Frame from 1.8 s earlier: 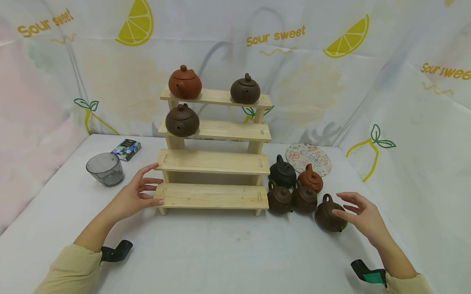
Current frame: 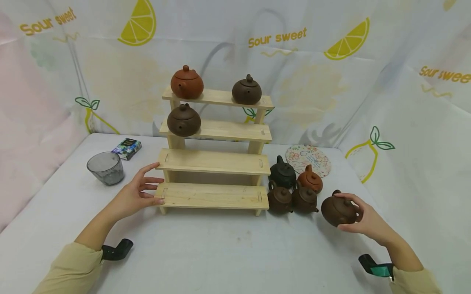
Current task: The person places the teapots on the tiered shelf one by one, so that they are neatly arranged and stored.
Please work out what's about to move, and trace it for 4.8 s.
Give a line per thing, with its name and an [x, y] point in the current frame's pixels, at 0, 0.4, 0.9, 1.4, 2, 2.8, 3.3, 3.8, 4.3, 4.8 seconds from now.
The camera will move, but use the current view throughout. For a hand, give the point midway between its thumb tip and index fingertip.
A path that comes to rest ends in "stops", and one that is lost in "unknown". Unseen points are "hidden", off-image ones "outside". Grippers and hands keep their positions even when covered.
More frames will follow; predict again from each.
round brown clay teapot: [339, 210] [331, 200] [313, 184] [295, 167] [273, 146] [248, 128] [244, 125] stops
right hand: [334, 211] [326, 199] [308, 183] [289, 167] [266, 144] [241, 124] [239, 120] [258, 127] [277, 142] [288, 160]

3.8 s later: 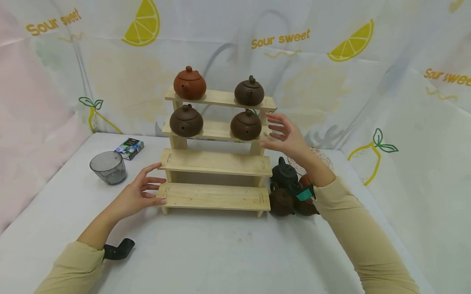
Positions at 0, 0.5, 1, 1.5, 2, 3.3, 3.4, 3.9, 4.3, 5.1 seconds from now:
brown clay teapot: [305, 205] [305, 205] [305, 205] [305, 205] [305, 205] [308, 203] [308, 203] [308, 205] [309, 208] [309, 191]
right hand: [260, 128] [279, 144] [291, 161] [306, 173] [315, 190] [309, 205] [308, 204] [306, 206] [304, 208] [304, 190]

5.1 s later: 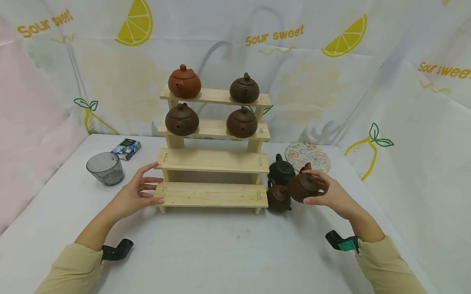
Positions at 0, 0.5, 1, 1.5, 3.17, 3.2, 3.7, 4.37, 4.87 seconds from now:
brown clay teapot: [303, 187] [286, 177] [266, 172] [244, 166] [185, 157] stops
right hand: [300, 186] [283, 176] [262, 169] [238, 164] [175, 154] [175, 154] [174, 153] [198, 165] [219, 173]

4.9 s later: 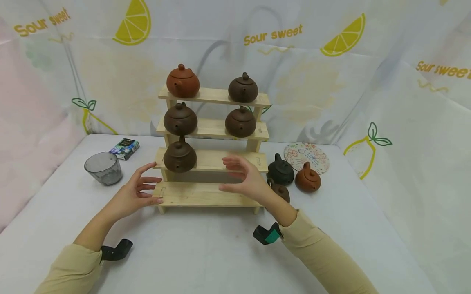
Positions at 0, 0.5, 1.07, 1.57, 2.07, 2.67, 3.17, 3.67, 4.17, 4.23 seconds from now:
brown clay teapot: [280, 194] [280, 194] [280, 194] [280, 194] [280, 194] [276, 197] [281, 192] [273, 177] [256, 168] [254, 166]
right hand: [217, 173] [235, 179] [258, 186] [277, 189] [276, 194] [275, 196] [280, 188] [273, 173] [254, 164] [252, 162]

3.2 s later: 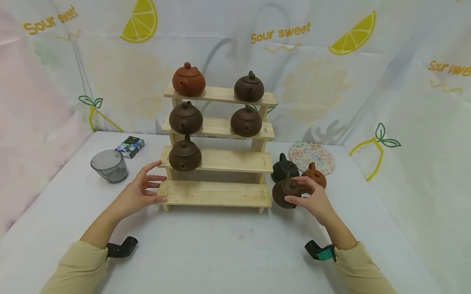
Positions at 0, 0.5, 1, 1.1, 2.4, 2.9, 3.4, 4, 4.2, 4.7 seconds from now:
brown clay teapot: [287, 194] [279, 178] [262, 168] [260, 167] [246, 158] stops
right hand: [285, 189] [278, 173] [259, 164] [257, 162] [250, 153] [266, 158] [275, 165] [286, 165] [285, 165] [280, 174]

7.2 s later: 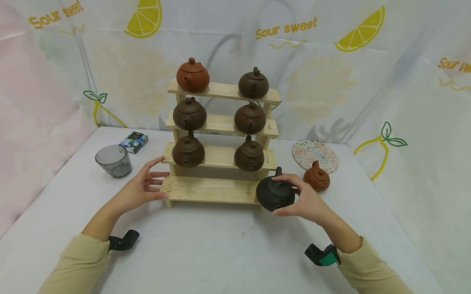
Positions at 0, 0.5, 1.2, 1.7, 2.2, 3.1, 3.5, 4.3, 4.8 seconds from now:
black clay teapot: [275, 194] [261, 204] [220, 199] [197, 194] [188, 187] stops
right hand: [269, 195] [255, 207] [213, 202] [187, 198] [177, 192] [182, 189] [206, 194] [247, 198] [280, 192]

